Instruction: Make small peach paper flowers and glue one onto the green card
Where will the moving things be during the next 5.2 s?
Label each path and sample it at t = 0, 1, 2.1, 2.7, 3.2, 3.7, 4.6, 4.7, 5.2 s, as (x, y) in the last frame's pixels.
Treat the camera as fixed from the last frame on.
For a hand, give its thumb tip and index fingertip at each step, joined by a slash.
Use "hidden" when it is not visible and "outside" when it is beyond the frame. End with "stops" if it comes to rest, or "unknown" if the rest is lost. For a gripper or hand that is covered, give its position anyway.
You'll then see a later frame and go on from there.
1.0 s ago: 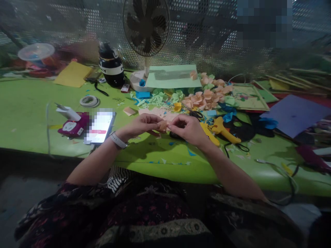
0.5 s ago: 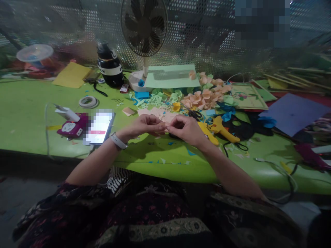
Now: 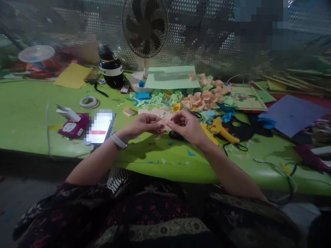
small peach paper flower: (165, 123) (165, 125) (164, 127) (165, 127) (164, 127) (165, 121) (164, 122) (165, 122) (169, 130)
left hand: (164, 127)/(163, 126) (165, 130)/(163, 127) (165, 134)/(160, 132) (164, 130)/(161, 130) (164, 131)/(161, 132) (165, 124)/(160, 125) (162, 126)/(159, 125) (165, 126)/(161, 125) (172, 134)/(169, 133)
right hand: (166, 124)/(172, 121) (167, 127)/(169, 119) (166, 129)/(167, 123) (167, 128)/(167, 123) (167, 129)/(166, 124) (168, 120)/(170, 116) (172, 119)/(172, 118) stops

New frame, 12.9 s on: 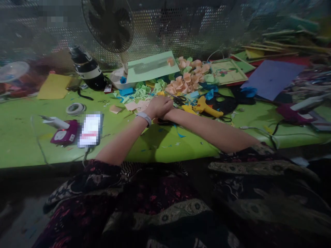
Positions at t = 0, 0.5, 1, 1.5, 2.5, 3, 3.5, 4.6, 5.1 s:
small peach paper flower: hidden hidden (158, 116) (159, 119) (150, 109) (150, 103) stops

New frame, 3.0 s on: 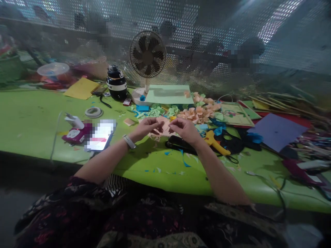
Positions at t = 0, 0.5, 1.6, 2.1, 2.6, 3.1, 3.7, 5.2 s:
right hand: (168, 126)/(170, 127) (167, 129)/(167, 128) (167, 128)/(167, 128) (166, 129)/(167, 128) (166, 125)/(167, 124) (167, 126)/(169, 117) (167, 126)/(166, 119) (165, 126)/(165, 122)

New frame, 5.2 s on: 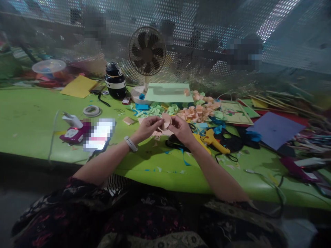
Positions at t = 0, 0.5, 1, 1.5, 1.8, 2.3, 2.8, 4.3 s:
left hand: (165, 121)/(163, 125) (168, 125)/(164, 127) (169, 126)/(163, 129) (168, 126)/(161, 130) (167, 126)/(164, 118) stops
right hand: (165, 125)/(165, 121) (166, 125)/(166, 123) (166, 127)/(165, 126) (168, 124)/(169, 127) (170, 122)/(170, 124) (167, 124)/(168, 127) (170, 122)/(171, 124) (169, 123)/(171, 124)

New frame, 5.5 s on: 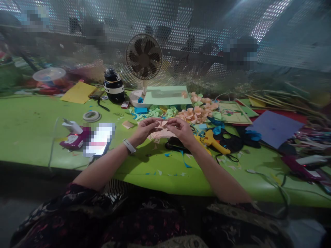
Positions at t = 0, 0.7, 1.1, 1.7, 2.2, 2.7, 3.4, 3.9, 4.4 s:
right hand: (165, 126)/(168, 124) (163, 128)/(165, 126) (165, 128)/(165, 127) (167, 127)/(168, 127) (167, 126)/(168, 127) (168, 127)/(166, 124) (166, 127)/(160, 122) (162, 129)/(158, 120) (164, 126)/(165, 127)

